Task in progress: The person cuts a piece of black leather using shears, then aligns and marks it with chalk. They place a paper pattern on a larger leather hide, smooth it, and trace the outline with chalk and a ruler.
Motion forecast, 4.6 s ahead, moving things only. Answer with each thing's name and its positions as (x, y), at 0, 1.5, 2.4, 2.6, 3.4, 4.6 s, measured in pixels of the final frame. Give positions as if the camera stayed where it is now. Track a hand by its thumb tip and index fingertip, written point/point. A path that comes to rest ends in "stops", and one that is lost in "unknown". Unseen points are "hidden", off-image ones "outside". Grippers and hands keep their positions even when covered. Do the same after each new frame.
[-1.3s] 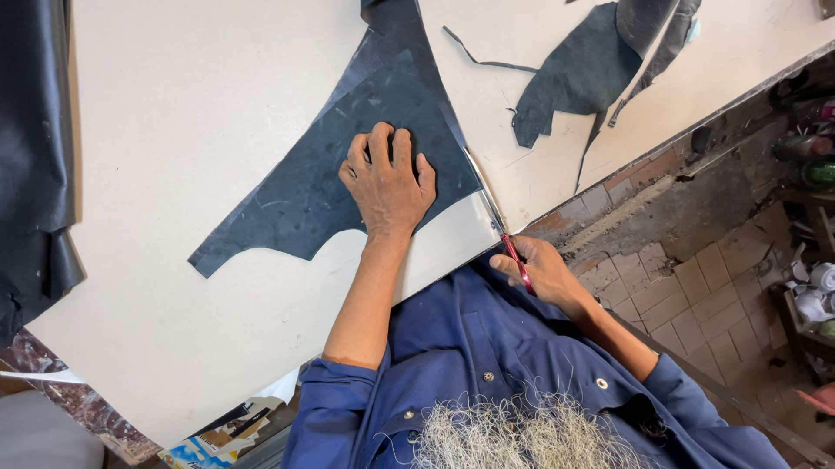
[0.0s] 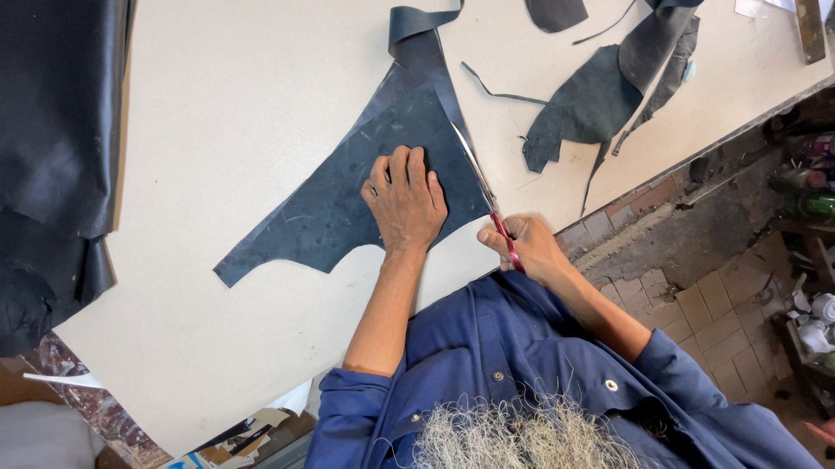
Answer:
red-handled shears: (493, 211) (483, 161) (500, 16) (499, 15) (474, 33) (440, 63)
tapered black leather panel with curved cutouts: (368, 189) (361, 195) (372, 161) (369, 158) (366, 171) (359, 183)
left hand: (433, 176)/(421, 151) (435, 178)/(418, 153) (454, 151)/(440, 125) (454, 151)/(439, 124) (455, 156)/(438, 130) (453, 165)/(436, 139)
right hand: (480, 231)/(489, 245) (480, 181)/(499, 203) (532, 29)/outside (531, 27)/outside (513, 49)/(537, 9) (472, 85)/(493, 46)

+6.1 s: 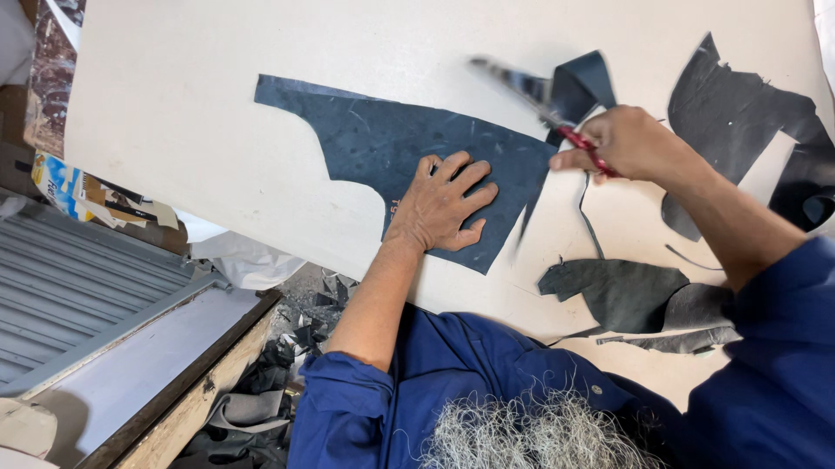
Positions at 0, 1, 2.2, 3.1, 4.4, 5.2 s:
red-handled shears: (548, 115) (589, 313) (570, 313) (572, 315) (375, 259) (370, 249)
tapered black leather panel with curved cutouts: (402, 154) (447, 205) (512, 1) (504, 3) (428, 81) (420, 78)
curled black leather offcut with pointed tail: (578, 89) (693, 148) stops
left hand: (479, 223)/(490, 191) (512, 179)/(531, 134) (448, 45)/outside (439, 77)/outside (372, 191)/(371, 188) (366, 186)/(366, 186)
right hand: (553, 163)/(591, 167) (552, 331)/(563, 349) (537, 326)/(546, 350) (537, 326)/(548, 344) (357, 278)/(357, 297) (350, 264)/(354, 287)

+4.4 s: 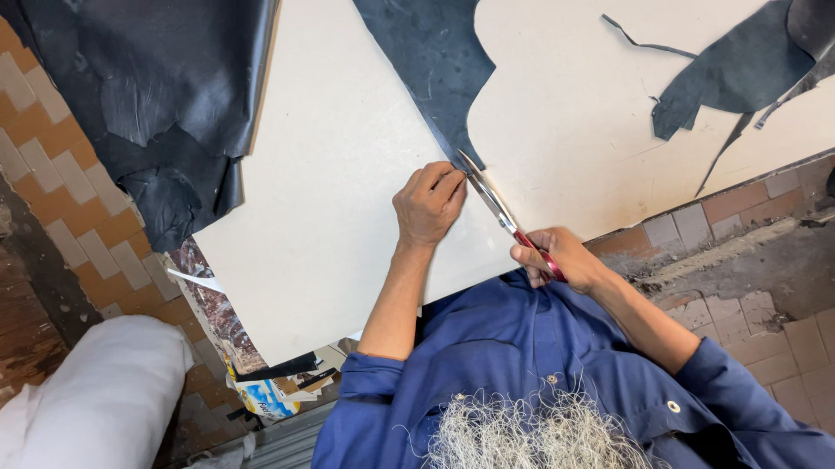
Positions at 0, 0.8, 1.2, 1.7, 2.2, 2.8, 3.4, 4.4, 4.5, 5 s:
red-handled shears: (509, 224) (497, 220) (485, 199) (465, 170) (447, 146) (427, 125) (406, 100) (417, 104) (411, 106) (445, 96)
tapered black leather panel with curved cutouts: (434, 59) (429, 62) (421, 41) (412, 25) (404, 12) outside stops
thin black leather trimming: hidden hidden (447, 158) (440, 148) (434, 142) (427, 138) (421, 129) (446, 187) (465, 202) (448, 235)
left hand: (463, 177)/(461, 175) (456, 177)/(457, 176) (456, 180)/(456, 178) (448, 176)/(451, 174) (447, 174)/(445, 173) (442, 175)/(441, 181) (440, 179)/(444, 178) (456, 224)/(456, 221) (465, 243)/(462, 242) (464, 280)/(460, 277)
right hand: (512, 247)/(523, 264) (498, 242)/(515, 259) (484, 225)/(506, 246) (468, 202)/(495, 221) (454, 181)/(478, 202) (435, 163)/(459, 182) (416, 139)/(446, 160) (411, 133)/(438, 149) (418, 137)/(445, 153) (515, 140)/(520, 137)

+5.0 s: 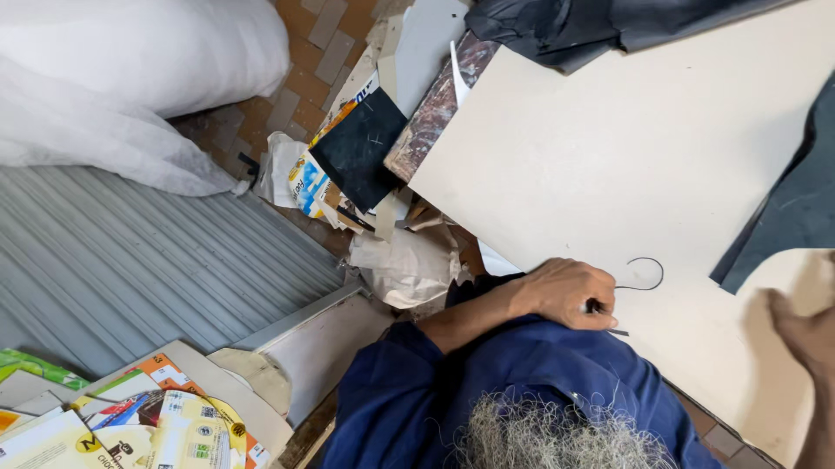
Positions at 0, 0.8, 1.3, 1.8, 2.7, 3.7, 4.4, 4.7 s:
tapered black leather panel with curved cutouts: (796, 202) outside (771, 231) (748, 233) stops
squarish black leather panel with chalk X: (361, 147) (361, 147) (361, 147) (361, 147) (371, 146) (553, 163) (535, 167) (540, 173)
thin black leather trimming: (639, 287) (609, 303) stops
left hand: (610, 326)/(599, 318) (686, 286)/(671, 211) (687, 201)/(668, 193) (363, 185)/(365, 185) (363, 166)/(352, 171) (501, 185)/(492, 143) (472, 175)/(467, 168) (467, 177)/(463, 172)
right hand: (765, 298)/(770, 302) outside outside (598, 259)/(607, 245) (528, 226)/(545, 209) (670, 218)/(664, 198) (558, 225)/(563, 185) (605, 270)/(601, 251)

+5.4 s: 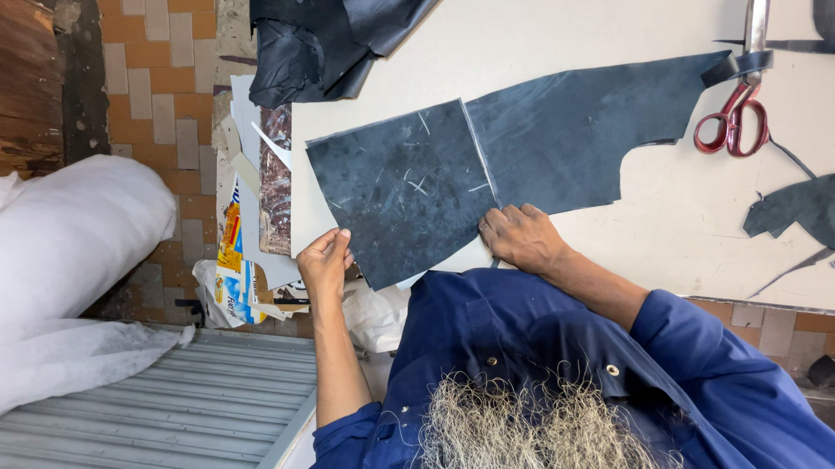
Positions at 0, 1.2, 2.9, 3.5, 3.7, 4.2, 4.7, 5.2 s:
pale blue chalk: hidden hidden hidden (497, 188) (504, 188) (508, 187) (690, 179) (668, 207)
left hand: (347, 231)/(343, 228) (355, 244)/(347, 240) (480, 214)/(465, 181) (509, 212)/(495, 163) (509, 214)/(495, 164) (510, 214)/(497, 165) (406, 202)/(381, 177) (410, 233)/(396, 215)
right hand: (492, 233)/(486, 223) (524, 225)/(521, 214) (822, 176)/(831, 163) (510, 192)/(500, 184) (517, 197)/(509, 187) (516, 195)/(511, 184) (690, 185)/(695, 176) (669, 215)/(676, 202)

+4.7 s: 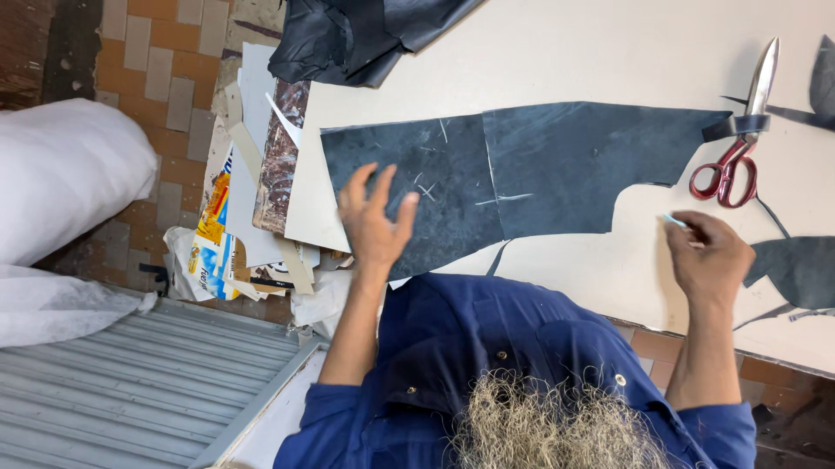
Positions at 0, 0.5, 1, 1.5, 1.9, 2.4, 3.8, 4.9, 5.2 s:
tapered black leather panel with curved cutouts: (577, 156) (577, 156) (577, 156) (577, 156) (577, 156) (577, 156) (63, 178) hidden hidden
squarish black leather panel with chalk X: (415, 189) (415, 189) (410, 191) (405, 192) (533, 163) (563, 155) (129, 218) hidden hidden
pale blue chalk: (675, 220) (650, 242) (672, 267) (670, 258) (667, 256) (671, 258) (595, 220) (802, 278) outside
left hand: (413, 200)/(392, 172) (411, 230)/(401, 211) (364, 237)/(335, 225) (370, 222)/(357, 206) (558, 176)/(547, 89) (498, 176)/(465, 123) (100, 196)/(85, 187) (501, 210)/(496, 154) (686, 220)/(720, 130)
right hand: (674, 226)/(679, 218) (650, 250)/(657, 239) (669, 275)/(675, 265) (665, 262)/(671, 257) (661, 259)/(669, 252) (667, 261)/(675, 254) (595, 227)/(595, 220) (796, 277)/(814, 271) outside

